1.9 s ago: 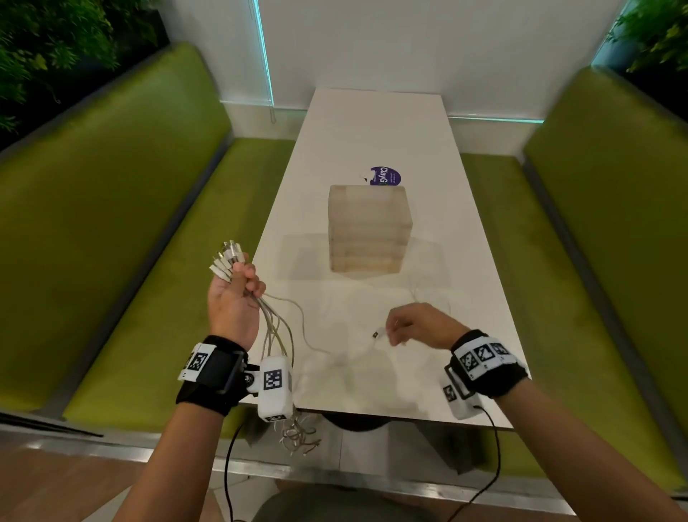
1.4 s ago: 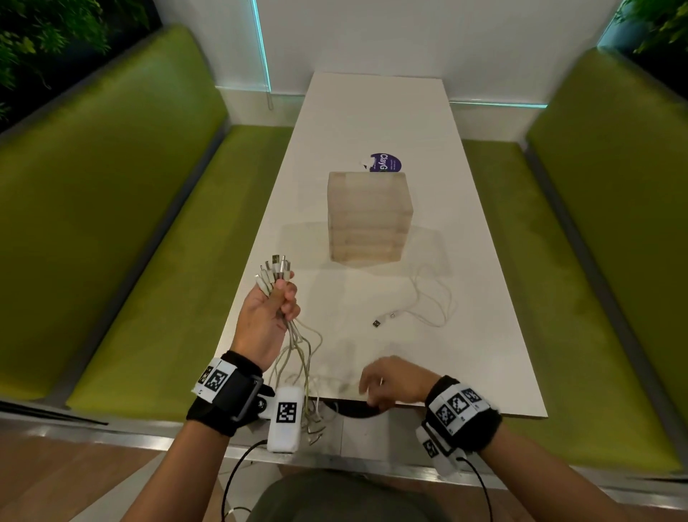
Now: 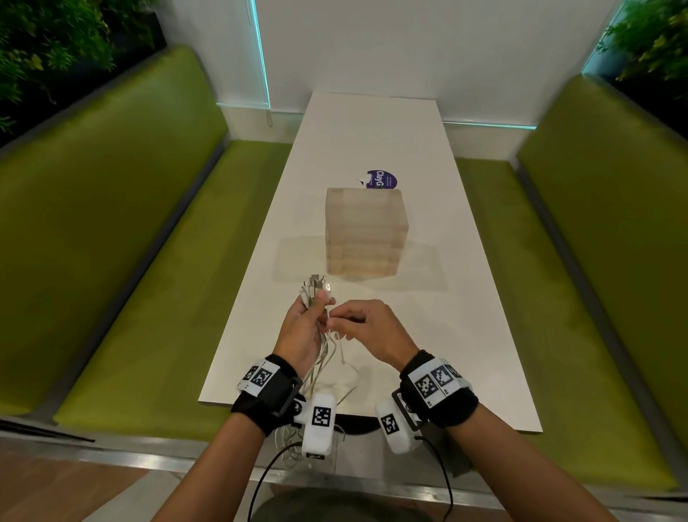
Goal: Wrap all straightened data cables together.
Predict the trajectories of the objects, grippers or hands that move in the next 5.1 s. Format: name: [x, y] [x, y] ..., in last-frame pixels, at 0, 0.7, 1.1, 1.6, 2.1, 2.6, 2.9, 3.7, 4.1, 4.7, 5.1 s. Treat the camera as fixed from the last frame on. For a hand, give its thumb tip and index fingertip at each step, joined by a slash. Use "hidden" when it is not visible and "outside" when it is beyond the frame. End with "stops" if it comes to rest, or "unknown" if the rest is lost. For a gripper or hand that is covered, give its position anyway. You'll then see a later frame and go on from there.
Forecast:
bundle of white data cables: [318, 339] [296, 335] [309, 342] [326, 343] [325, 341] [334, 322] [352, 291] [340, 282] [346, 296] [349, 276] [347, 273]
left hand: [323, 292]/[330, 298] [285, 286]/[290, 284] [300, 285]/[312, 289] [300, 272]/[352, 295] [301, 264]/[336, 273] [308, 227]/[360, 264] [324, 183]/[384, 212] [366, 205]/[359, 235] [376, 223]/[368, 251] [353, 188]/[351, 230] [322, 183]/[338, 186]
right hand: [330, 321]/[327, 320] [356, 433]/[352, 428] [353, 375]/[350, 372] [329, 319]/[315, 288] [323, 303]/[324, 299] [334, 273]/[328, 267] [347, 229]/[347, 230] [371, 216]/[361, 151] [380, 235]/[380, 242] [379, 183]/[399, 202] [334, 240]/[338, 239]

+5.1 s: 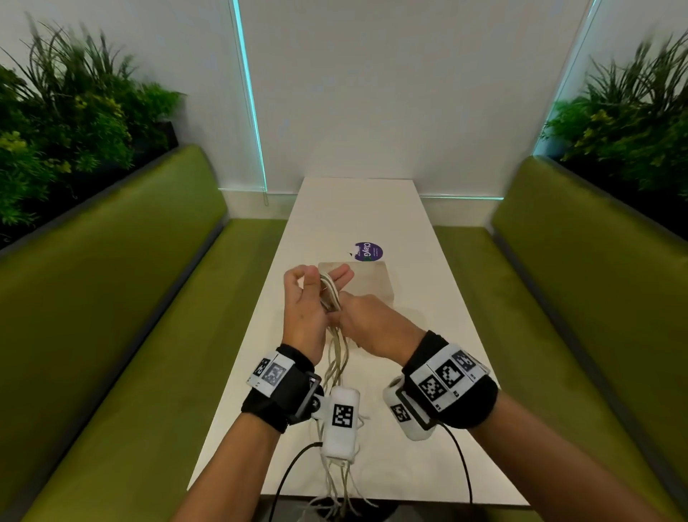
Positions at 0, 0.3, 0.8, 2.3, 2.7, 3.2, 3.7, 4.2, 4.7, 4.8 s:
bundle of white data cables: [337, 344] [336, 352] [345, 354] [351, 339] [348, 370] [350, 380] [363, 349] [350, 316] [341, 332] [344, 332]
left hand: [312, 266]/[325, 267] [319, 271]/[337, 281] [337, 269]/[347, 289] [335, 318]/[358, 355] [359, 318]/[384, 365] [376, 354]/[369, 379] [377, 357]/[381, 372] [331, 310]/[349, 315] [314, 300]/[345, 302] [343, 307]/[345, 305]
right hand: [324, 314]/[327, 313] [325, 323]/[328, 325] [332, 329]/[336, 353] [363, 299]/[370, 313] [383, 355]/[374, 359] [371, 384]/[372, 373] [385, 346]/[397, 348] [365, 314]/[375, 326] [331, 360]/[345, 361] [333, 356]/[341, 358]

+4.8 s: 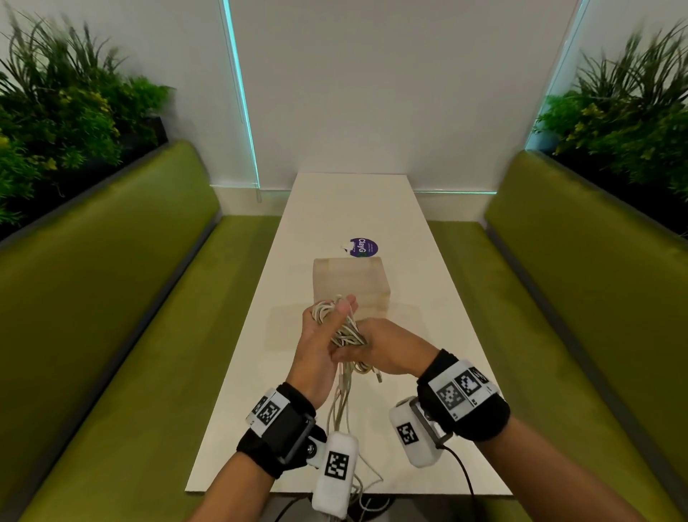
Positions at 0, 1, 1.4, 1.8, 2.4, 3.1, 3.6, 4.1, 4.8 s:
bundle of white data cables: [342, 328] [345, 345] [382, 311] [395, 316] [375, 356] [359, 403] [358, 400] [363, 345] [342, 342]
left hand: [341, 303]/[342, 301] [352, 299]/[350, 319] [379, 353]/[383, 343] [372, 356]/[367, 385] [363, 369]/[375, 391] [389, 405]/[387, 409] [374, 415]/[382, 414] [353, 368]/[353, 392] [319, 324]/[337, 319]
right hand: [331, 353]/[339, 355] [328, 357]/[336, 377] [366, 303]/[364, 333] [380, 304]/[386, 326] [382, 377]/[397, 371] [380, 394]/[377, 391] [369, 411]/[374, 408] [375, 354]/[384, 352] [327, 370]/[338, 356]

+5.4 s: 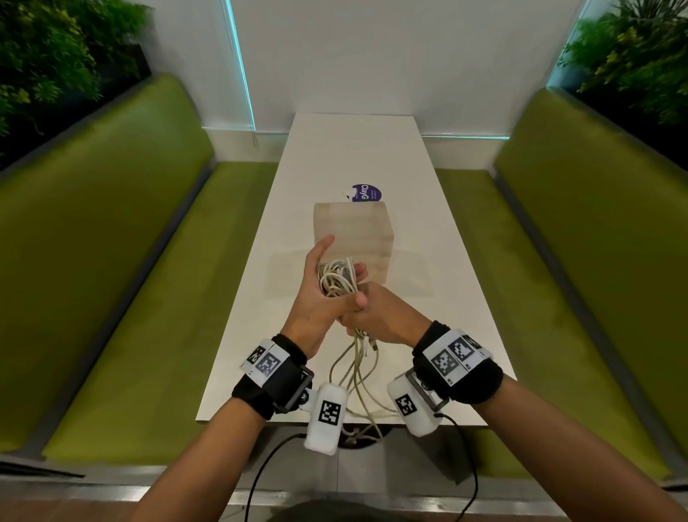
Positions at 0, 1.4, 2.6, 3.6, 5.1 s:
bundle of white data cables: [342, 291] [405, 236] [364, 327] [353, 327] [340, 291]
left hand: [371, 293]/[339, 242] [360, 306]/[365, 335] [331, 269]/[380, 330] [372, 321]/[366, 324] [357, 275]/[353, 270]
right hand: [342, 316]/[336, 314] [378, 239]/[383, 253] [383, 320]/[385, 314] [370, 335]/[372, 330] [332, 316]/[330, 305]

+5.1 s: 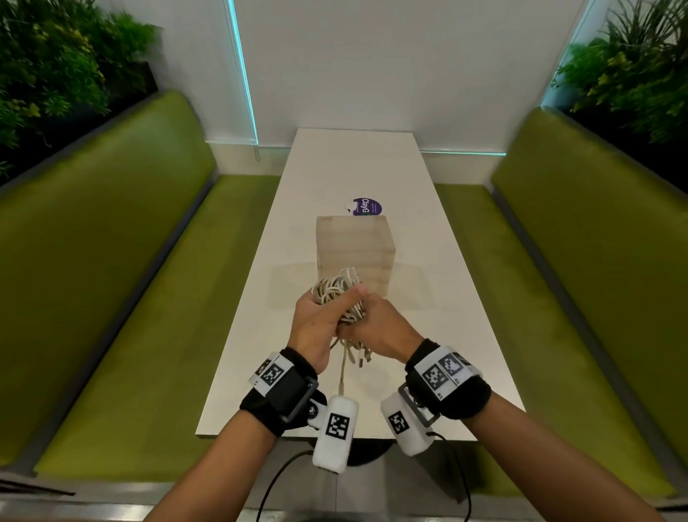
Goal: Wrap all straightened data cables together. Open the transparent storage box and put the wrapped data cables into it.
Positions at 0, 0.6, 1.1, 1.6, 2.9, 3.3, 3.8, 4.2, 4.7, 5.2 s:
bundle of white data cables: [344, 303] [361, 286] [361, 313] [378, 300] [323, 335] [319, 320] [303, 311] [282, 313] [301, 317] [310, 322]
translucent storage box with drawers: [356, 253] [356, 253] [356, 253] [356, 253] [356, 253] [356, 253] [356, 253] [353, 250] [358, 292] [364, 299]
left hand: [361, 289]/[357, 283] [371, 330]/[371, 324] [352, 334]/[354, 351] [343, 308]/[333, 290] [343, 322]/[337, 316] [333, 301]/[335, 299] [314, 291]/[309, 278] [295, 295]/[285, 293] [320, 295]/[310, 300] [333, 307]/[325, 307]
right hand: [335, 329]/[334, 318] [346, 297]/[350, 300] [362, 339]/[366, 332] [365, 331]/[369, 325] [336, 273]/[334, 267] [339, 288]/[343, 283] [323, 290]/[314, 284] [322, 275]/[328, 250] [385, 315]/[379, 298] [369, 367]/[362, 356]

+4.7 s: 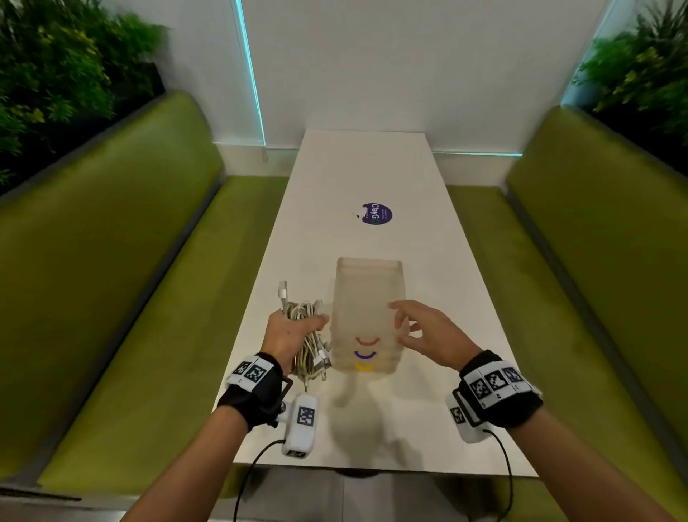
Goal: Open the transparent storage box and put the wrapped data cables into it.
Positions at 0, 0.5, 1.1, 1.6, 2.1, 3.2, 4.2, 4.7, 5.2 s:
bundle of white data cables: [306, 340] [316, 346] [316, 345] [316, 348] [356, 355] [361, 389] [367, 391] [365, 392] [361, 392]
translucent storage box with drawers: [368, 314] [374, 321] [373, 325] [374, 328] [378, 329] [372, 325] stops
left hand: [327, 317]/[316, 321] [341, 329]/[333, 329] [342, 329]/[331, 331] [343, 329]/[331, 330] [345, 316]/[359, 309] [355, 340]/[366, 313] [361, 342]/[367, 315] stops
right hand: [396, 337]/[391, 321] [379, 393]/[372, 379] [370, 435]/[375, 438] [370, 449]/[364, 437] [333, 380]/[344, 308] [374, 397]/[383, 376] [345, 421]/[356, 392] [337, 428]/[355, 393] [369, 451]/[357, 393]

